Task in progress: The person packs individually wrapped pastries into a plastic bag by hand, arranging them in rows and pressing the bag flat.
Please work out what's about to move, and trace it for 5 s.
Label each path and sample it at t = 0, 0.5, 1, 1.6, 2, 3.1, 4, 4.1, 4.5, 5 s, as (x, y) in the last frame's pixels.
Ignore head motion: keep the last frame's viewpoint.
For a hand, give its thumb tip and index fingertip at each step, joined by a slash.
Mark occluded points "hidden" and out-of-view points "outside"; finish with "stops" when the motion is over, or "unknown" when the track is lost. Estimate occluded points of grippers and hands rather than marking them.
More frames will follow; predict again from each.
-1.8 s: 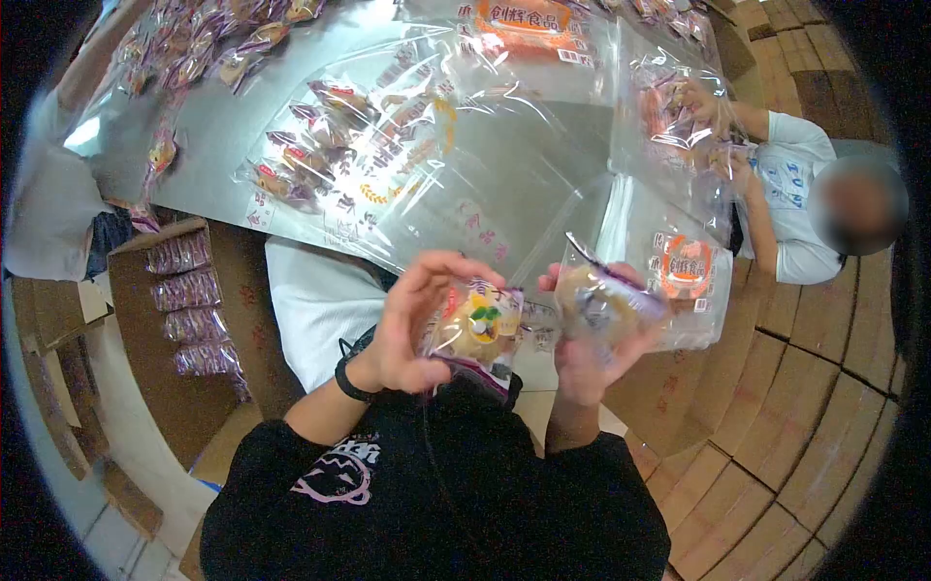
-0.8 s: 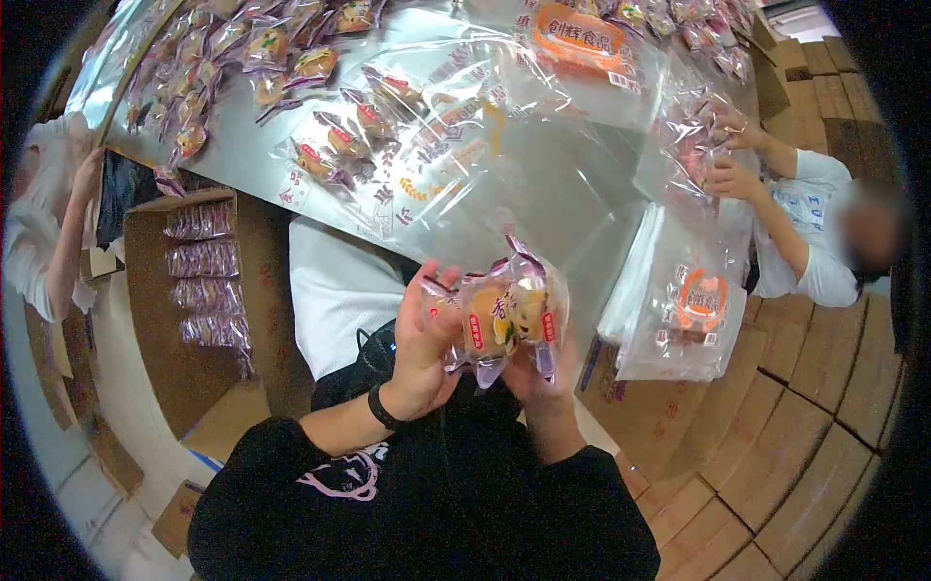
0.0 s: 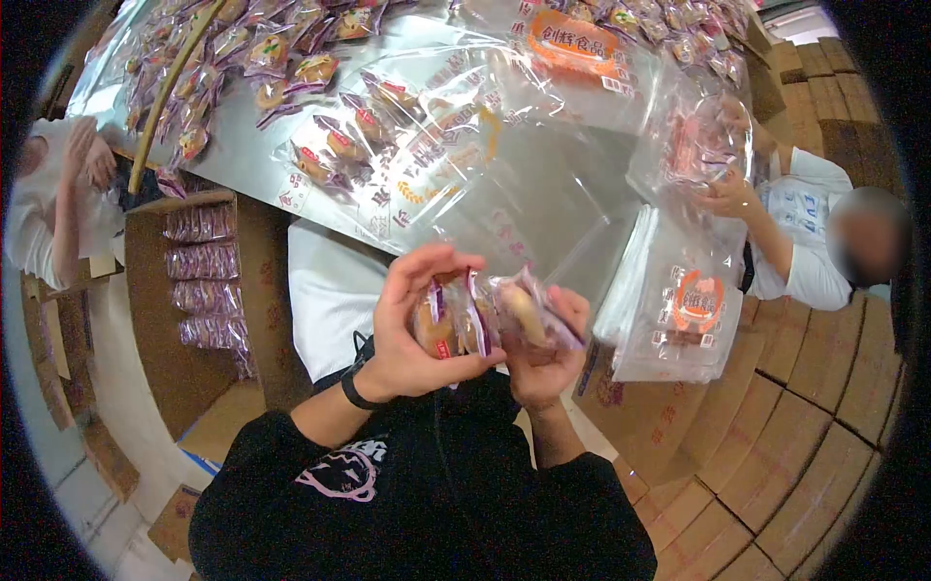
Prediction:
clear printed plastic bag: (458, 183) (458, 183) (458, 183) (458, 183) (458, 183) (458, 183) (430, 170) (421, 170) (418, 172) (397, 160)
bunch of wrapped pastries: (492, 315) (488, 319) (526, 270) (595, 293) (564, 314) (611, 303) (528, 159) (532, 161) (494, 144) (466, 97)
left hand: (496, 355)/(447, 249) (483, 347)/(501, 279) (543, 347)/(603, 364) (556, 324)/(551, 245) (560, 318)/(518, 245) (568, 291)/(575, 229) (486, 197)/(494, 179) (484, 208)/(491, 190) (501, 236)/(508, 216) (493, 161)/(488, 128)
right hand: (492, 332)/(543, 291) (489, 373)/(540, 296) (505, 333)/(560, 281) (579, 319)/(616, 292) (526, 351)/(582, 317) (570, 329)/(622, 288) (538, 189)/(527, 149) (535, 176)/(535, 141) (493, 178)/(512, 150) (463, 138)/(507, 106)

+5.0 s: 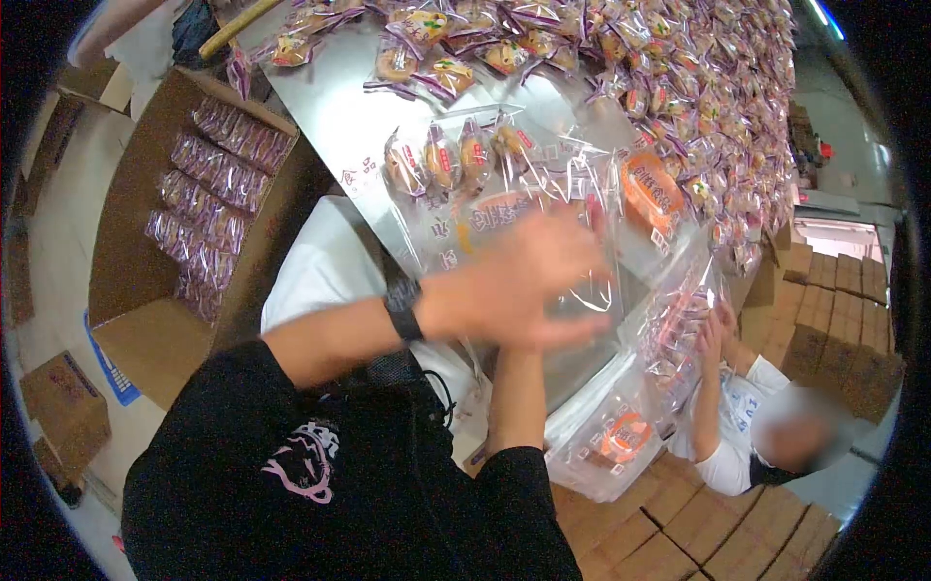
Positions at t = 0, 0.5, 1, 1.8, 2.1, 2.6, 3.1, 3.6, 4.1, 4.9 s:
clear printed plastic bag: (502, 240) (494, 250) (496, 248) (489, 243) (493, 253) (492, 268) (492, 264) (488, 264) (495, 251) (496, 256)
bunch of wrapped pastries: (560, 196) (576, 184) (565, 182) (560, 158) (568, 169) (559, 182) (559, 170) (552, 160) stops
left hand: (590, 308)/(604, 282) (549, 144)/(528, 117) (598, 147)/(596, 114) (583, 104)/(580, 74) (563, 138)/(560, 123) (570, 156)/(567, 138) (570, 136)/(556, 116) (562, 132)/(563, 120) (525, 122)/(533, 117) (502, 130)/(512, 130)
right hand: (536, 228)/(587, 226) (538, 191)/(591, 187) (523, 197)/(563, 173) (522, 177)/(564, 147) (529, 194)/(569, 165) (563, 201)/(590, 183) (567, 182)/(593, 173) (528, 196)/(545, 189) (495, 213)/(523, 190) (464, 224)/(514, 194)

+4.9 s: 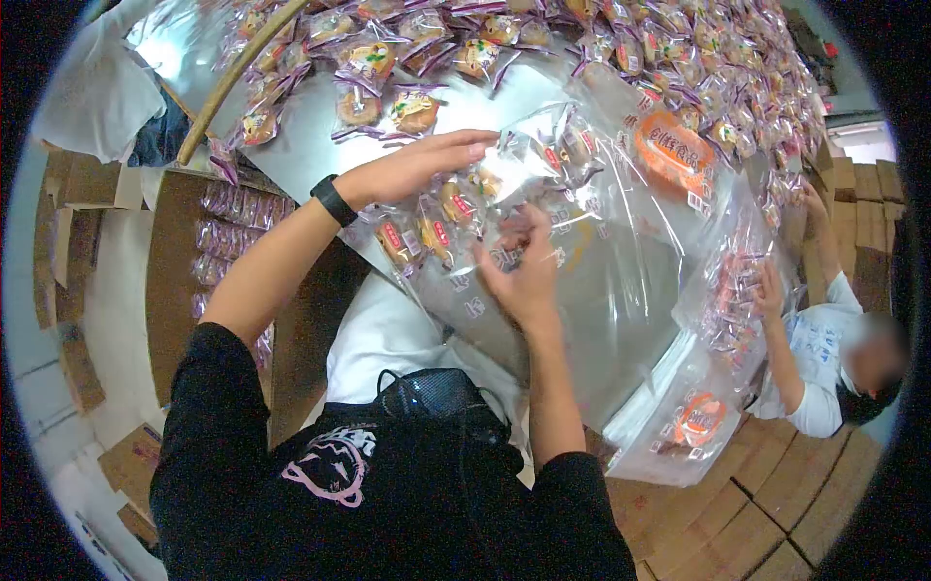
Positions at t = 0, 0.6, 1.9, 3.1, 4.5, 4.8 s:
clear printed plastic bag: (524, 269) (534, 270) (514, 331) stops
left hand: (477, 148)/(496, 138) (474, 149)/(492, 133) (505, 564)/(528, 551) (483, 545)/(468, 538) (443, 505)/(416, 503) (437, 522)/(412, 522)
right hand: (477, 249)/(519, 204) (430, 287)/(455, 261) (583, 402)/(589, 395) (528, 553)/(521, 548) (443, 573)/(461, 567) outside

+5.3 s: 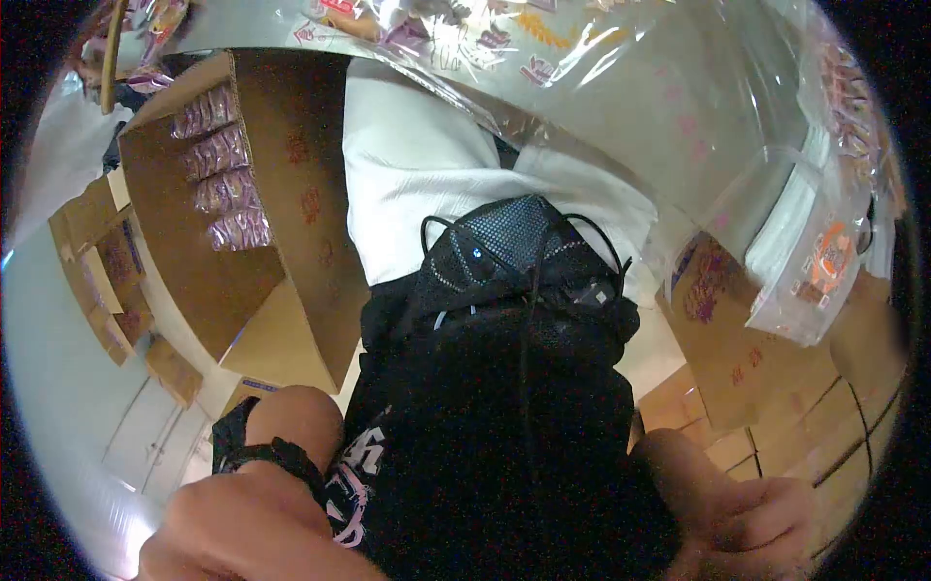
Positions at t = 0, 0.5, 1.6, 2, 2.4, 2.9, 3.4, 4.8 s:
clear printed plastic bag: (611, 73) (611, 73) (611, 73) (611, 73) (611, 73) (611, 73) (611, 73) outside
pastry in purple-edged wrapper: hidden hidden outside outside outside outside hidden (371, 155)
pastry in purple-edged wrapper: hidden hidden outside outside outside hidden hidden (775, 215)
left hand: (521, 455)/(452, 495) (463, 524)/(406, 564) (371, 421)/(326, 461) (82, 314)/(42, 359) unknown

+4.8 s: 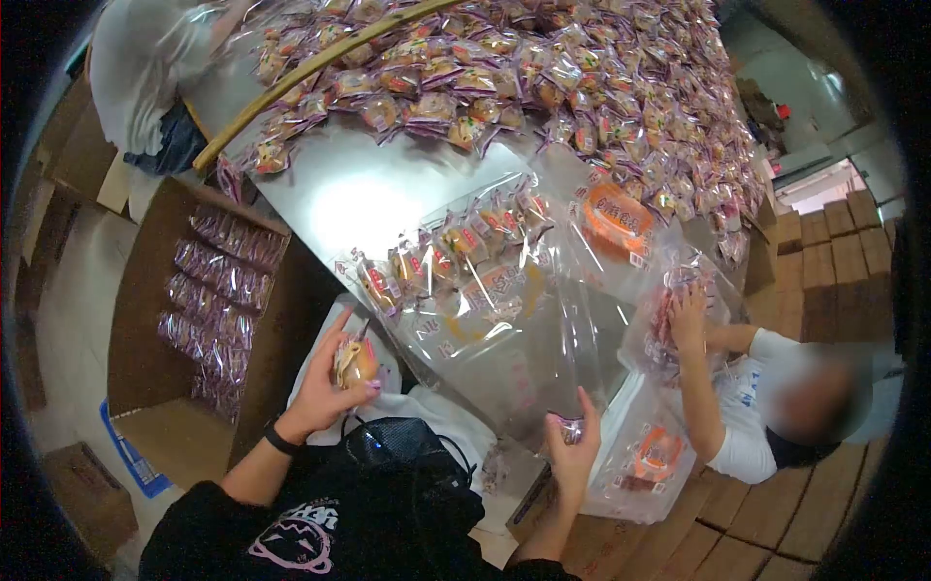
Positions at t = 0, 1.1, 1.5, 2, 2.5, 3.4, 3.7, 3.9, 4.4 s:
clear printed plastic bag: (495, 320) (480, 309) (481, 304) (475, 299) stops
pastry in purple-edged wrapper: (355, 363) (347, 218) (343, 187) stops
pastry in purple-edged wrapper: (570, 428) (472, 375) (495, 315) (526, 255) (516, 231) (503, 203) (494, 195) (488, 194) (483, 191)
left hand: (373, 389)/(363, 341) (365, 232)/(338, 188) (366, 197)/(323, 149) stops
right hand: (550, 419)/(579, 391) (448, 379)/(488, 338) (472, 320)/(533, 297) (495, 258)/(549, 249) (495, 242)/(527, 221) (488, 227)/(501, 201) (474, 237)/(472, 194) (465, 246)/(454, 199) (455, 227)/(462, 187)

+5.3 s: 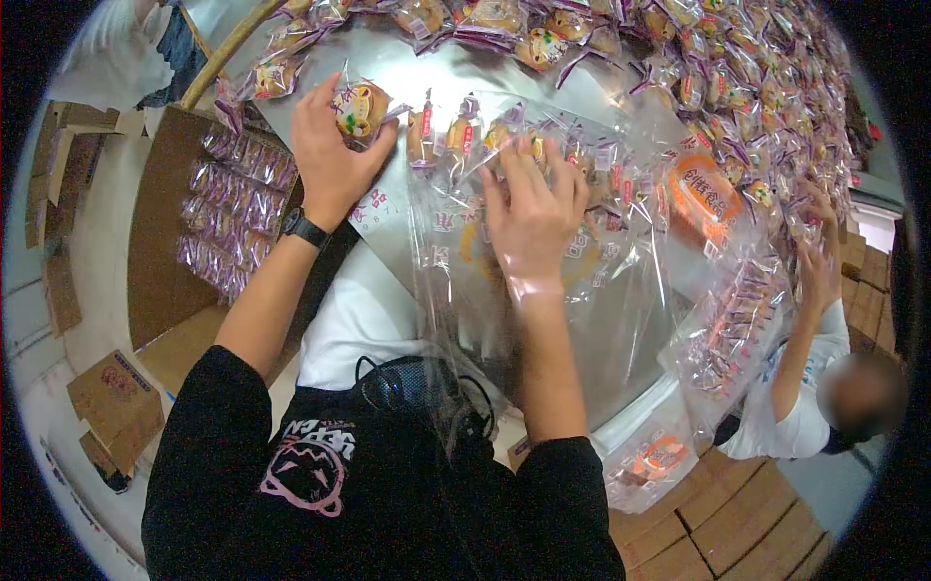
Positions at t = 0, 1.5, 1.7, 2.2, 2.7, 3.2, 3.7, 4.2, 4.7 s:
clear printed plastic bag: (524, 269) (526, 282) (526, 282) (526, 282) (512, 277) (518, 280) (511, 273) (509, 270) (504, 261)
pastry in purple-edged wrapper: (359, 110) (307, 284) (459, 523) (518, 451) (462, 378) (565, 270) (586, 207) (604, 249) (597, 249)
pastry in purple-edged wrapper: (541, 157) (605, 230) (605, 230) (605, 230) (605, 230) hidden hidden hidden hidden
pastry in purple-edged wrapper: hidden (220, 289) (503, 467) (673, 444) (639, 312) (647, 310) stops
left hand: (386, 122)/(338, 74) (301, 296)/(236, 245) (459, 523)/(457, 474) (522, 480)/(531, 417) (481, 392)/(466, 334) (577, 282)/(535, 229) (593, 232)/(591, 183) (586, 248)/(596, 213) (608, 286)/(600, 231)
right hand: (484, 175)/(506, 141) (484, 385)/(522, 328) (468, 523)/(494, 380) (687, 439)/(708, 411) (626, 295)/(653, 286) (630, 297)/(655, 285) (631, 299)/(657, 289) (633, 298)/(658, 288) (638, 298)/(661, 288)

